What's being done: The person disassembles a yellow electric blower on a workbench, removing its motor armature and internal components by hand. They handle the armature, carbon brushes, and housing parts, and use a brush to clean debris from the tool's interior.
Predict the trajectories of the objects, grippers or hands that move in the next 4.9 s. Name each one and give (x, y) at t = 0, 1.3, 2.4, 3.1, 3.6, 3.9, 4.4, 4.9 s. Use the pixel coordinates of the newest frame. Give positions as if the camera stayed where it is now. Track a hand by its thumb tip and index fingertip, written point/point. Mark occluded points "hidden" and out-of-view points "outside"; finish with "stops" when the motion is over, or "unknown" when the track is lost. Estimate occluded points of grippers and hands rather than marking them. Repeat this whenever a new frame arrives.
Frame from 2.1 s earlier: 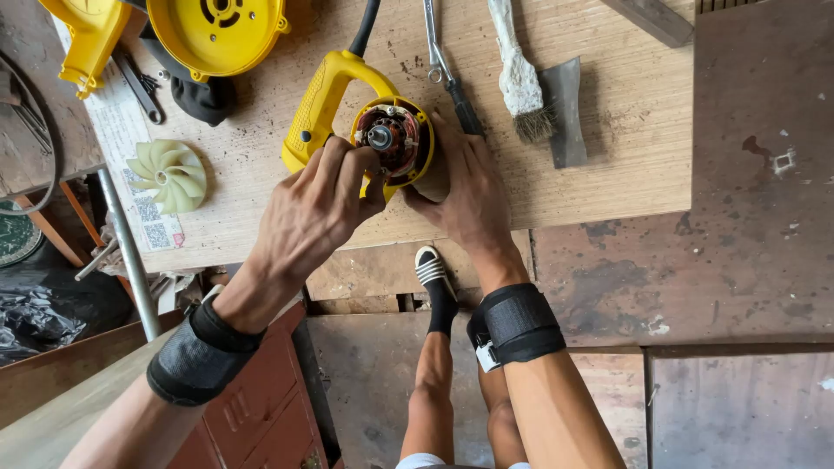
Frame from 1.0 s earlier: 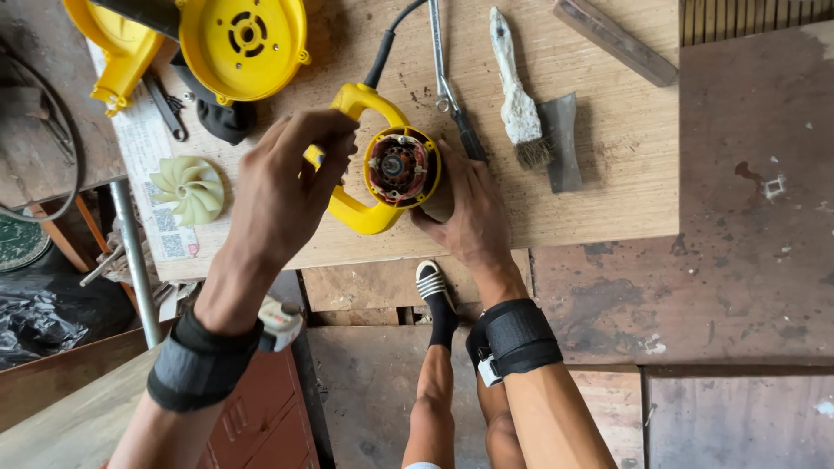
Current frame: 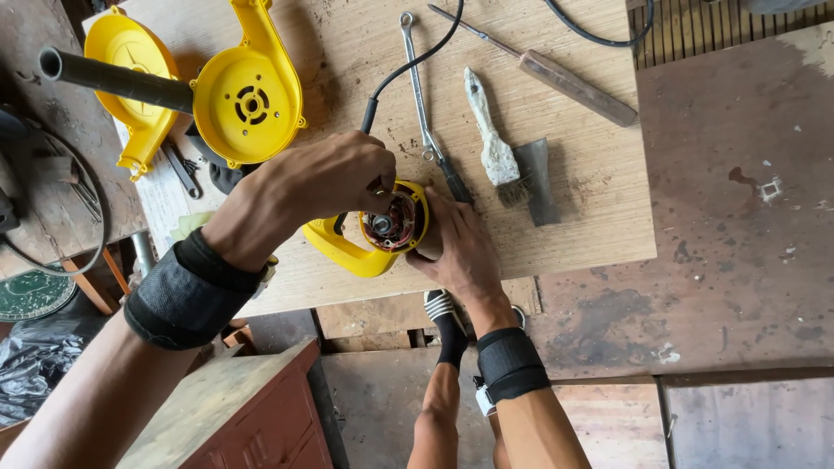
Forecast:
yellow blower motor housing with handle: (365, 237) (369, 245) (360, 224) (359, 229) (332, 212) (332, 211) (340, 209) (341, 207)
left hand: (387, 207)/(380, 183) (378, 203)/(369, 191) (283, 112)/(279, 98) (302, 191)/(283, 151) (372, 255)/(347, 191) (374, 260)/(353, 195) (381, 254)/(366, 197) (378, 254)/(366, 197)
right hand: (401, 258)/(431, 192) (409, 241)/(422, 192) (415, 244)/(431, 192) (418, 246)/(423, 197) (411, 243)/(417, 171) (425, 253)/(392, 191) (425, 256)/(398, 197) (428, 256)/(401, 200)

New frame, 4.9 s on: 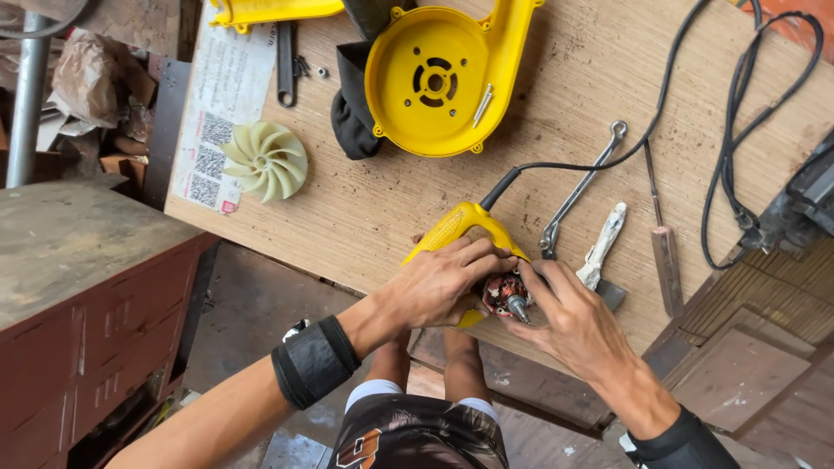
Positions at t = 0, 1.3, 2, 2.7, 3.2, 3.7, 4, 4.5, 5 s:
yellow blower motor housing with handle: (469, 234) (472, 255) (477, 257) (477, 258) (484, 254) (494, 255) (471, 255) (485, 259) (491, 263)
copper-wound motor armature: (512, 298) (504, 308) (500, 313) (504, 315) (498, 315) (505, 313) (482, 318) stops
ring-shaped motor stator with red windings: (507, 293) (517, 291) (520, 295) (526, 295) (526, 295) (529, 296) (515, 289) (522, 300) (524, 306)
left hand: (473, 304)/(514, 261) (484, 339)/(483, 260) (485, 338)/(488, 261) (486, 341)/(489, 262) (489, 334)/(496, 259) (476, 306)/(496, 262) (511, 347)/(487, 280) (514, 343)/(499, 285) (525, 340)/(505, 299)
right hand: (508, 329)/(523, 268) (508, 315)/(522, 268) (513, 322)/(523, 271) (515, 320)/(539, 275) (517, 326)/(538, 276) (507, 325)/(552, 284) (549, 315)/(544, 275) (552, 263)/(550, 265) (530, 228)/(539, 241)

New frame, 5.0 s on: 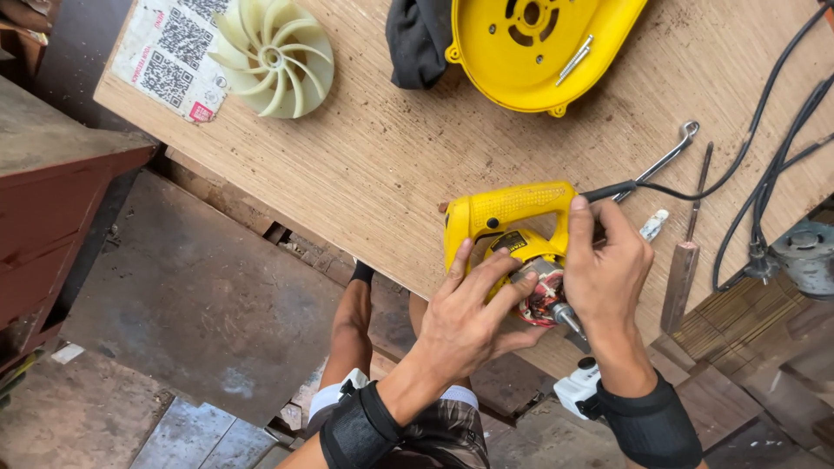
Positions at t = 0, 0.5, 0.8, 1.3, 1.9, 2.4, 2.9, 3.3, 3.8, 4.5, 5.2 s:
yellow blower motor housing with handle: (515, 234) (524, 242) (523, 238) (518, 215) (512, 232) (513, 233) (505, 224) (495, 195) (503, 192) (497, 195) (490, 196)
copper-wound motor armature: (554, 306) (554, 306) (554, 306) (546, 298) (541, 330) (635, 275) (609, 255) (608, 255) (611, 244) stops
ring-shaped motor stator with red windings: (543, 293) (550, 301) (539, 298) (533, 288) (526, 295) (527, 297) (515, 289) (496, 258) (502, 267) (494, 271) (492, 275)
left hand: (536, 333)/(528, 280) (540, 342)/(542, 286) (520, 340)/(537, 280) (509, 332)/(535, 244) (494, 339)/(518, 256) (506, 338)/(518, 252) (485, 333)/(509, 238) (460, 305)/(496, 205) (467, 307)/(500, 206) (462, 316)/(504, 219) (458, 313)/(496, 220)
right hand: (580, 200)/(576, 219) (585, 212)/(598, 219) (592, 222)/(596, 227) (536, 327)/(547, 248) (560, 349)/(573, 326) (635, 307)/(642, 293) (572, 299)/(579, 285) (562, 314)/(576, 280) (493, 312)/(520, 228) (499, 312)/(512, 238) (501, 309)/(505, 244)

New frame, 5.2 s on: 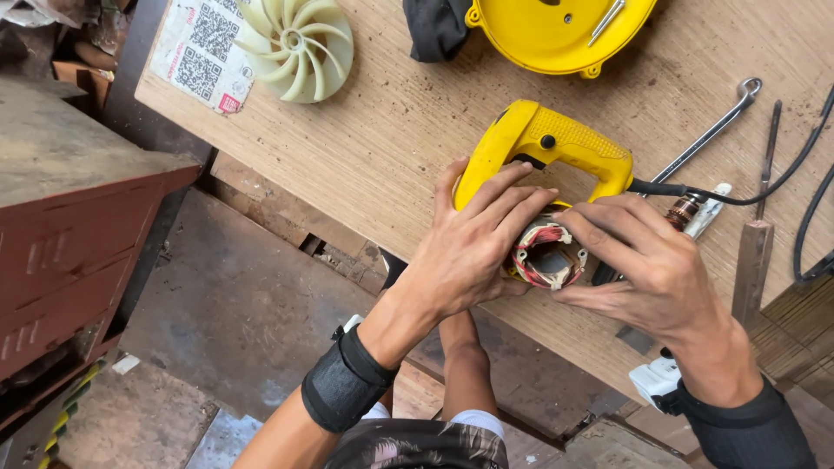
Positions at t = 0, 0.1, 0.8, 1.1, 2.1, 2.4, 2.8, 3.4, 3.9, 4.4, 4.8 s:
yellow blower motor housing with handle: (545, 169) (545, 170) (550, 174) (552, 180) (568, 169) (569, 171) (559, 176) (552, 204) (528, 187) stops
ring-shaped motor stator with red windings: (549, 253) (549, 254) (561, 248) (559, 254) (561, 250) (560, 255) (560, 255) (566, 268) (553, 255) stops
left hand: (512, 296)/(552, 193) (514, 300)/(552, 194) (535, 292)/(547, 216) (532, 301)/(549, 225) (557, 253)/(558, 221) (557, 252)/(558, 222) (544, 267)/(556, 224) (526, 298)/(544, 220) (527, 288)/(528, 189) (532, 281)/(531, 201) (526, 271)/(532, 201)
right hand: (559, 291)/(563, 218) (559, 289)/(566, 215) (590, 273)/(612, 223) (576, 258)/(595, 248) (565, 256)/(587, 254) (568, 262)/(589, 257) (568, 267)/(591, 259) (603, 261)/(617, 232) (518, 271)/(587, 231) stops

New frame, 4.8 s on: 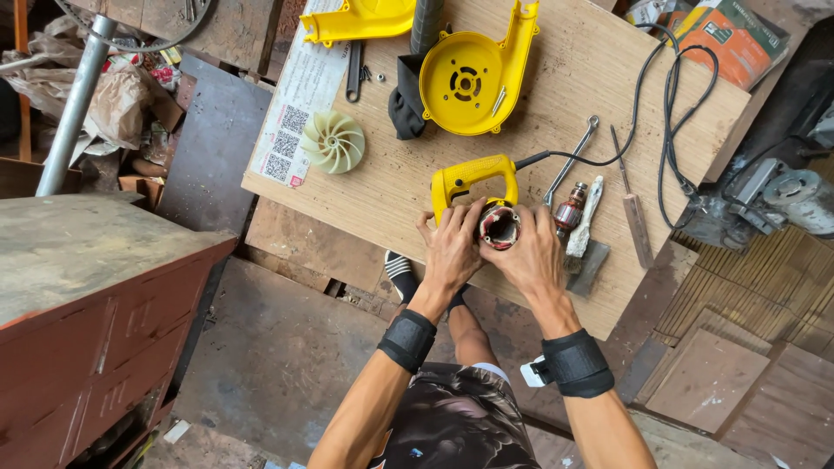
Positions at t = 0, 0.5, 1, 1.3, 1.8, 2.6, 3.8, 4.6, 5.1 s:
ring-shaped motor stator with red windings: (500, 228) (501, 227) (502, 228) (501, 224) (501, 222) (503, 223) (504, 223) (500, 227) (494, 255)
left hand: (489, 243)/(481, 198) (487, 249)/(484, 200) (495, 251)/(485, 198) (493, 244)/(485, 198) (497, 252)/(485, 198) (486, 248)/(487, 192) (493, 250)/(486, 194) (493, 263)/(488, 197) (481, 259)/(479, 207)
right hand: (484, 245)/(520, 208) (485, 249)/(518, 215) (482, 240)/(517, 212) (481, 234)/(520, 213) (483, 229)/(517, 211) (494, 249)/(523, 200) (486, 231)/(518, 214) (538, 208)/(546, 203) (549, 187)/(571, 196)

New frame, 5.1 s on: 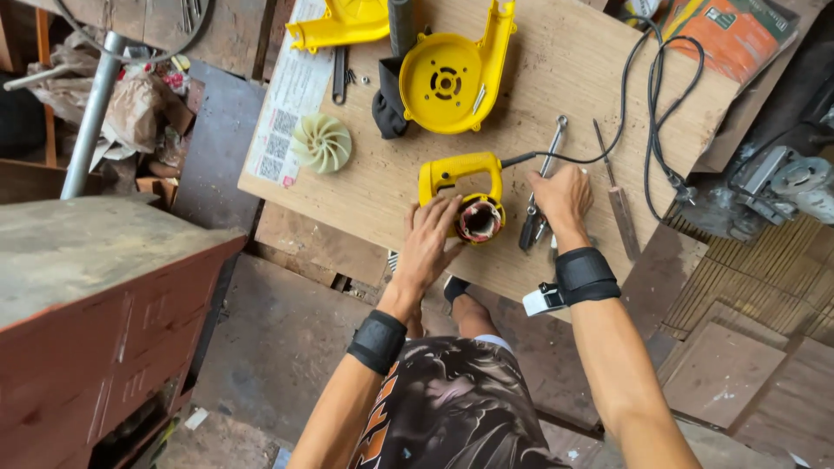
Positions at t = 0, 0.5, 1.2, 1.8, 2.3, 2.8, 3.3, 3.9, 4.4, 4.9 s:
yellow blower motor housing with handle: (463, 190) (451, 214) (457, 221) (457, 221) (457, 221) (457, 221) (457, 221) (431, 227) (434, 225) (447, 217)
copper-wound motor armature: (558, 205) (558, 205) (558, 205) (558, 205) (558, 205) (558, 205) (558, 205) (558, 205) (558, 205) (539, 214)
ring-shaped motor stator with red windings: (478, 219) (478, 219) (478, 219) (478, 219) (478, 219) (478, 219) (478, 219) (447, 251) (450, 253) (462, 251)
long silver ring wrench: (550, 156) (552, 245) (471, 253) (479, 248) (484, 244) (482, 243) (477, 252) (526, 215) (507, 184) (511, 179)
left hand: (462, 247)/(457, 195) (438, 262)/(433, 229) (432, 270)/(431, 266) (437, 260)/(430, 249) (450, 259)/(451, 246) (448, 260)/(450, 243) (452, 254)/(435, 237) (461, 273)/(441, 242) (464, 274)/(446, 237) (440, 252)/(453, 229)
right hand: (530, 177)/(552, 185) (601, 261)/(593, 224) (504, 226)/(499, 206) (504, 200)/(518, 218) (512, 192)/(518, 210) (512, 187)/(517, 209) (504, 227)/(515, 211) (538, 238)/(539, 232) (487, 222)/(502, 201) (524, 226)/(547, 219)

